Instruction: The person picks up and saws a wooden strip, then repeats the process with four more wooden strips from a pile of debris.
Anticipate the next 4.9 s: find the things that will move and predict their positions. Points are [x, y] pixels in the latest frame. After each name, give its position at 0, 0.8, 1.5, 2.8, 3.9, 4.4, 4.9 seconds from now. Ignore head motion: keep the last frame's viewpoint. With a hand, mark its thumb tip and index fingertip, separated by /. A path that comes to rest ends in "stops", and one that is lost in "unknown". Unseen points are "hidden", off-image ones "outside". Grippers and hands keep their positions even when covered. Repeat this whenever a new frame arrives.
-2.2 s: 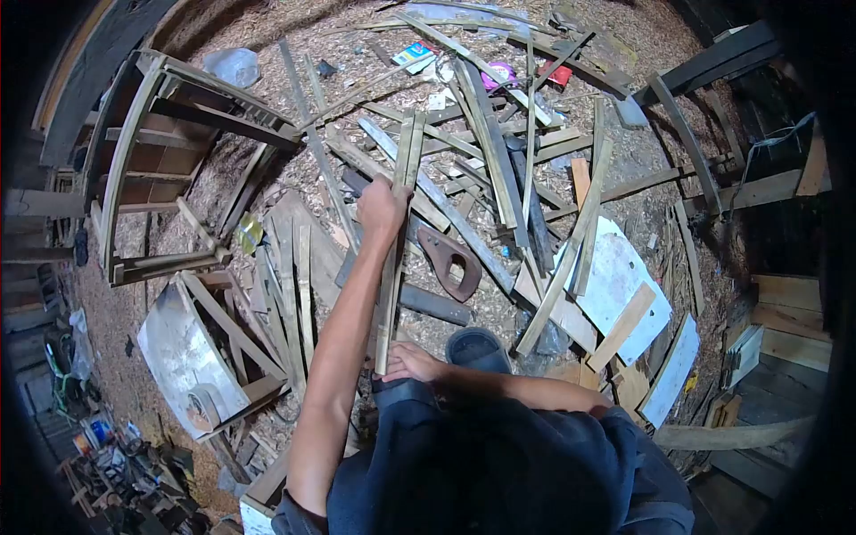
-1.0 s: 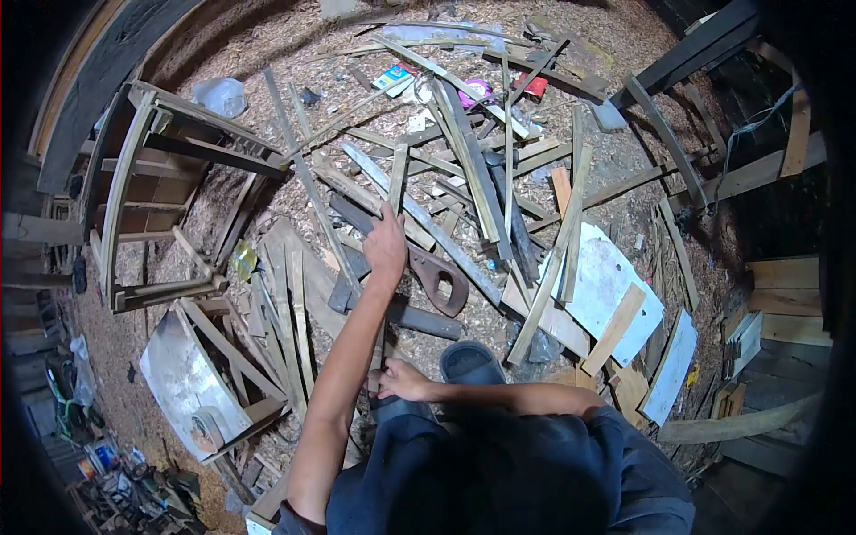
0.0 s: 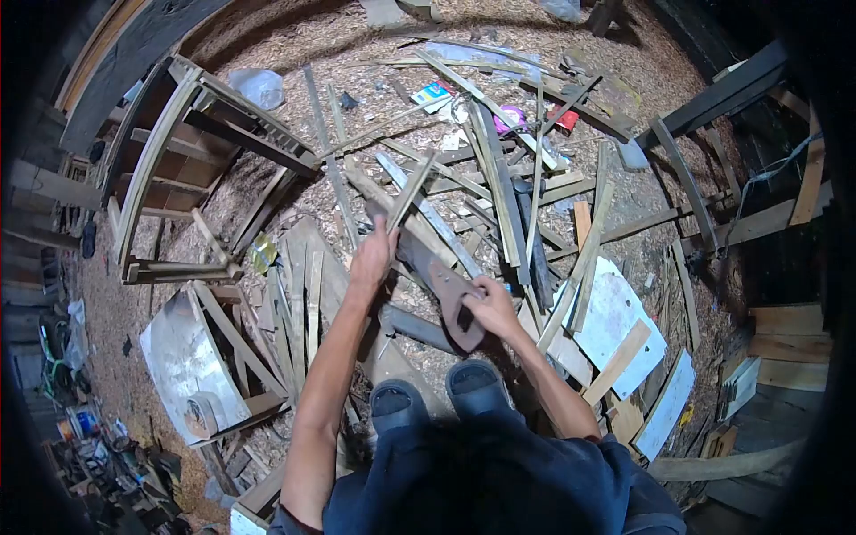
hand saw with brown handle: [423, 263] [430, 226] [413, 235] [401, 221] [411, 240] [416, 239] [438, 268]
pair of pale wooden strips: [374, 261] [364, 254] [362, 255] [363, 247] [373, 253] stops
left hand: [395, 231]/[380, 225] [395, 229]/[381, 233] [396, 229]/[391, 234] [398, 228]/[387, 243] [406, 242]/[392, 248] stops
right hand: [468, 297]/[469, 289] [456, 272]/[464, 258] [440, 280]/[453, 264] [426, 254]/[432, 253] [436, 283]/[443, 280] [442, 288]/[446, 282] [463, 313]/[464, 299]

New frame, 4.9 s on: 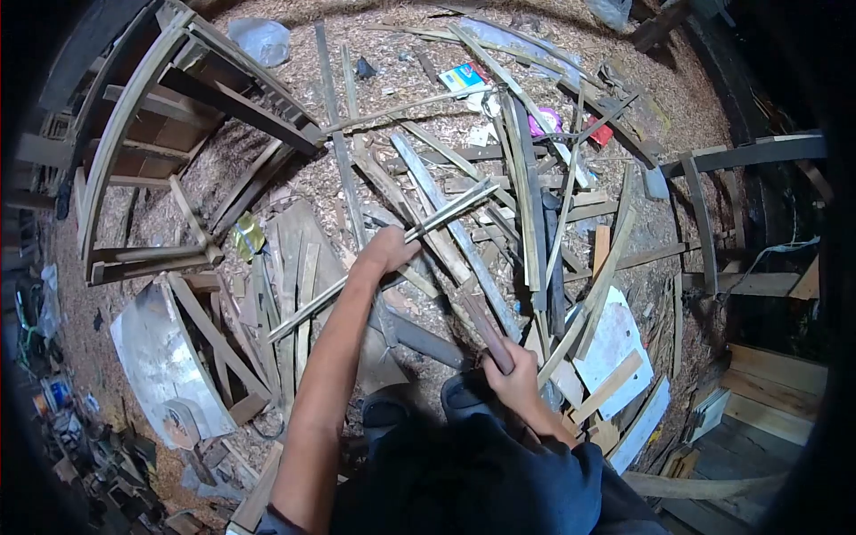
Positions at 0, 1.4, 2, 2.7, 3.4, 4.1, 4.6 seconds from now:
hand saw with brown handle: [457, 288] [462, 295] [429, 244] [408, 274] [360, 281] [384, 286] [397, 297]
pair of pale wooden strips: [379, 258] [376, 257] [384, 263] [289, 367] [283, 367] [298, 365] [298, 365]
left hand: [418, 244]/[402, 245] [415, 241]/[405, 245] [421, 240]/[408, 248] [280, 325]/[268, 331] [288, 332]/[274, 331] [378, 319]/[374, 305] [431, 319]/[427, 306]
right hand: [483, 345]/[484, 328] [487, 344]/[489, 326] [456, 304]/[460, 294] [437, 332]/[440, 324] [388, 346]/[390, 328] [458, 322]/[466, 314] [530, 285]/[552, 268]

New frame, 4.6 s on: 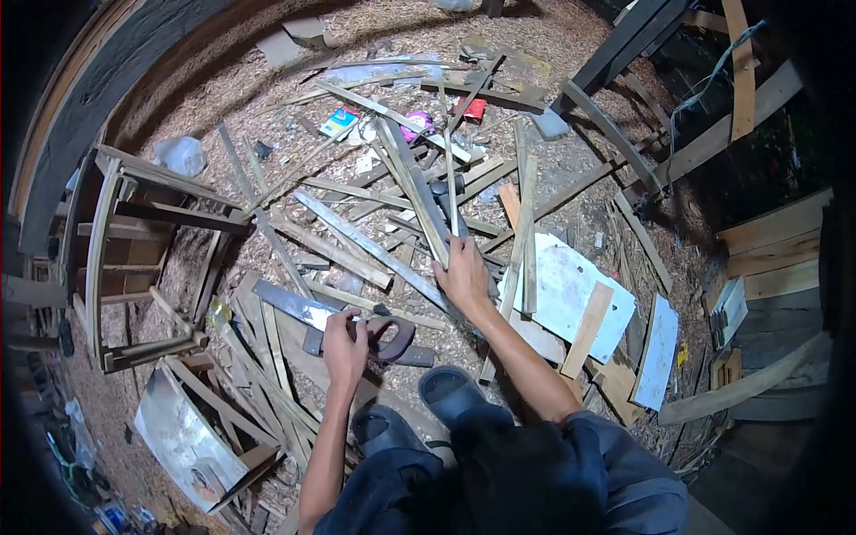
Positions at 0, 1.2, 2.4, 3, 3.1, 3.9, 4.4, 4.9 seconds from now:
dark grey wooden strip: [425, 198] [398, 239] [290, 311] [309, 267] [313, 266] [334, 279] stops
pale flat wooden strip: hidden hidden [279, 402] [280, 333] [289, 317] [325, 285] stops
thin yellowish wooden strip: [412, 191] [380, 194] [371, 207] stops
left hand: [360, 323]/[355, 314] [362, 311]/[365, 308] [276, 392]/[259, 394] [257, 301]/[263, 297] [256, 279]/[265, 273] [303, 246]/[296, 240] [296, 246]/[293, 242] [292, 246]/[306, 240]
right hand: [439, 263]/[453, 241] [399, 346]/[395, 326] [322, 384]/[319, 371] [336, 340]/[333, 325] [338, 338]/[331, 326] [369, 337]/[354, 327] [362, 344]/[351, 330] [356, 355]/[351, 327]

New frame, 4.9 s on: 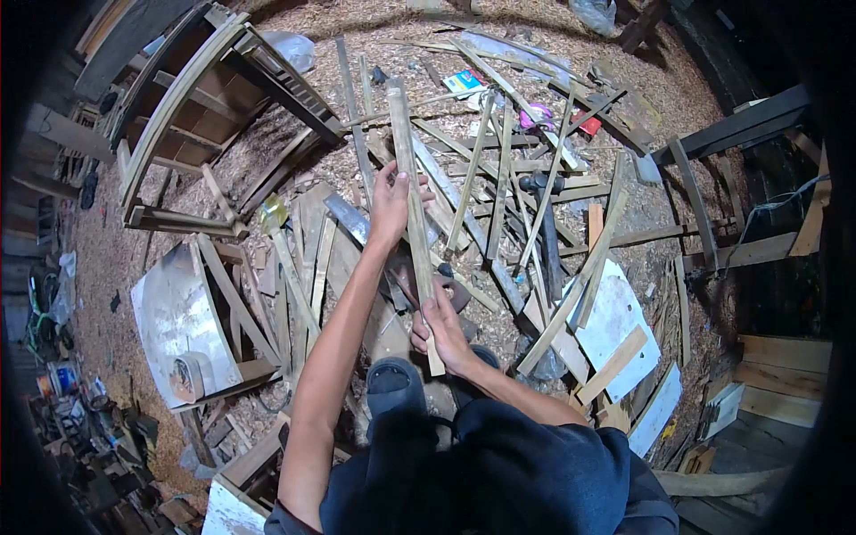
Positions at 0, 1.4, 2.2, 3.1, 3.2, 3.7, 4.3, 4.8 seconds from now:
hand saw with brown handle: [395, 262] [395, 262] [392, 256] [446, 223] [452, 218] [436, 224] [429, 218] [429, 213]
dark grey wooden strip: [416, 225] [387, 230] [374, 259] [353, 266] [362, 257] [398, 231] [380, 231] [377, 230]
pale flat wooden strip: [415, 225] [386, 230] [372, 259] [350, 266] [360, 257] [395, 228] [379, 229] [375, 228]
left hand: [402, 171]/[415, 172] [387, 177]/[382, 190] [384, 212]/[373, 223] [382, 246]/[375, 246] [391, 237]/[384, 248] [421, 222]/[400, 233] [411, 224]/[396, 236] [410, 216]/[401, 211]
right hand: [427, 301]/[426, 273] [401, 319]/[400, 301] [435, 271]/[435, 266] [460, 281]/[468, 281] [463, 281]/[472, 280] [463, 278]/[474, 278] [455, 271]/[470, 265] [457, 262]/[472, 257]

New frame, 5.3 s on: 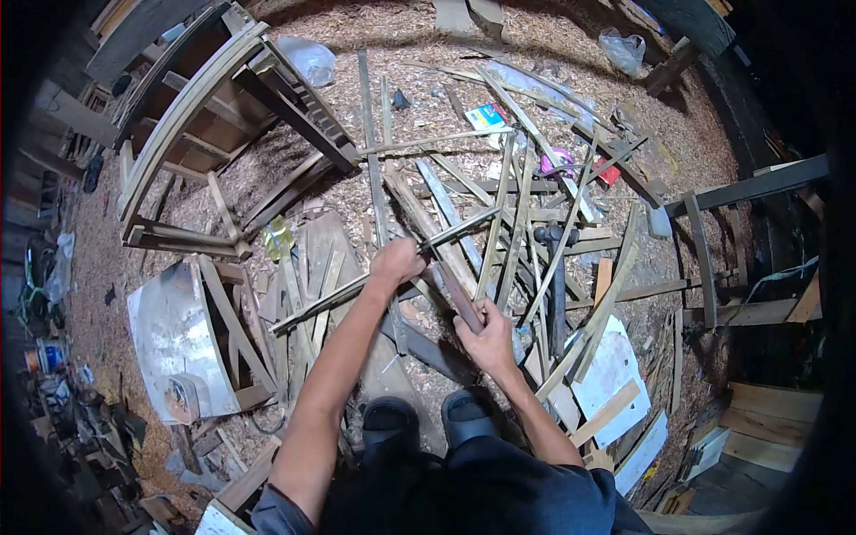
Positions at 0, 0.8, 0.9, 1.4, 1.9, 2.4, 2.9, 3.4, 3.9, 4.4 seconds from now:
hand saw with brown handle: [439, 261] [434, 263] [445, 283] [442, 266] [430, 258] [455, 297] [435, 260] [440, 269] [455, 286] [431, 264]
right hand: [461, 319]/[474, 314] [454, 315]/[458, 311] [463, 336]/[468, 332] [458, 326]/[462, 318] [452, 316]/[455, 314] [475, 356]/[479, 336] [455, 308]/[459, 309] [461, 329]/[464, 319] [471, 338]/[476, 334] [460, 318]/[469, 323]

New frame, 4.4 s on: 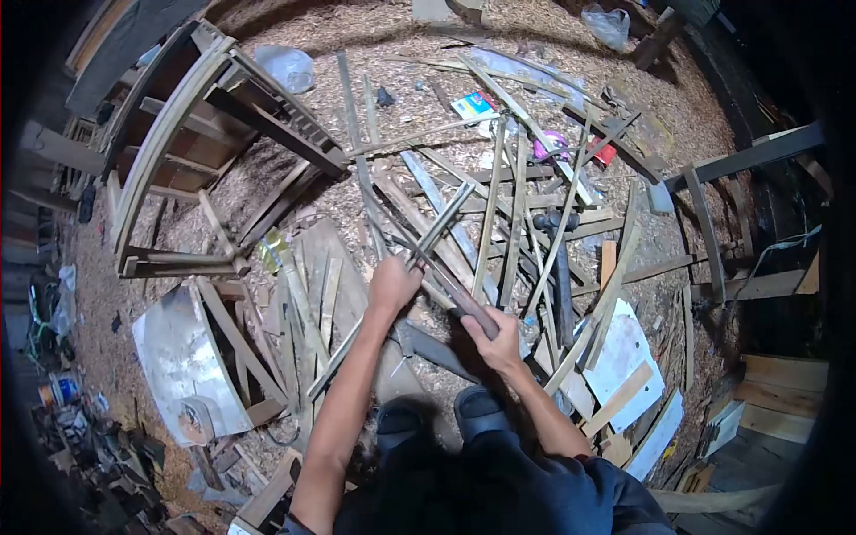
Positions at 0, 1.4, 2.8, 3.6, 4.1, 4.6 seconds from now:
hand saw with brown handle: [428, 265] [402, 288] [399, 273] [390, 266] [324, 402] outside
dark grey wooden strip: [388, 289] [292, 336] [300, 356] stops
pale flat wooden strip: [387, 286] [312, 371] [300, 357] [293, 354] [233, 471] outside
left hand: [416, 269]/[404, 274] [304, 349]/[278, 342] [305, 336]/[292, 340] [293, 336]/[288, 340] [226, 445]/[220, 430] outside
right hand: [463, 318]/[473, 322] [421, 339]/[438, 343] [423, 329]/[440, 336] [414, 316]/[432, 321] [421, 533]/outside unknown

